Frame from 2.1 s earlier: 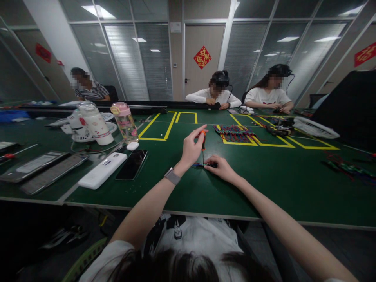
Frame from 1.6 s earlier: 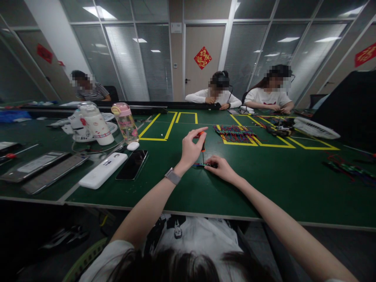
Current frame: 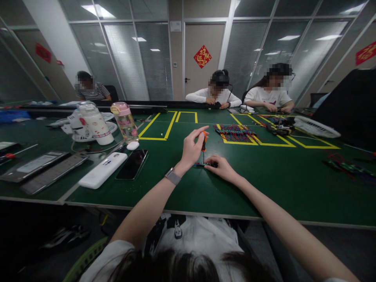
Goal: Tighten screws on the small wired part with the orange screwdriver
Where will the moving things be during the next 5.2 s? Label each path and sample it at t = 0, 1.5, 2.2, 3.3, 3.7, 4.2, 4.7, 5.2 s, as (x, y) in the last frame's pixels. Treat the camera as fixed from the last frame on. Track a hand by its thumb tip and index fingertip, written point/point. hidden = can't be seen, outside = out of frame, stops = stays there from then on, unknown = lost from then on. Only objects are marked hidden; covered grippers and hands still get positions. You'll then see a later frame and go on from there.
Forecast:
left hand: (204, 133)/(211, 128) (201, 132)/(206, 124) (204, 133)/(205, 128) (201, 131)/(201, 123) (199, 130)/(199, 123) (202, 133)/(203, 125) (208, 136)/(208, 124) (206, 144)/(207, 136)

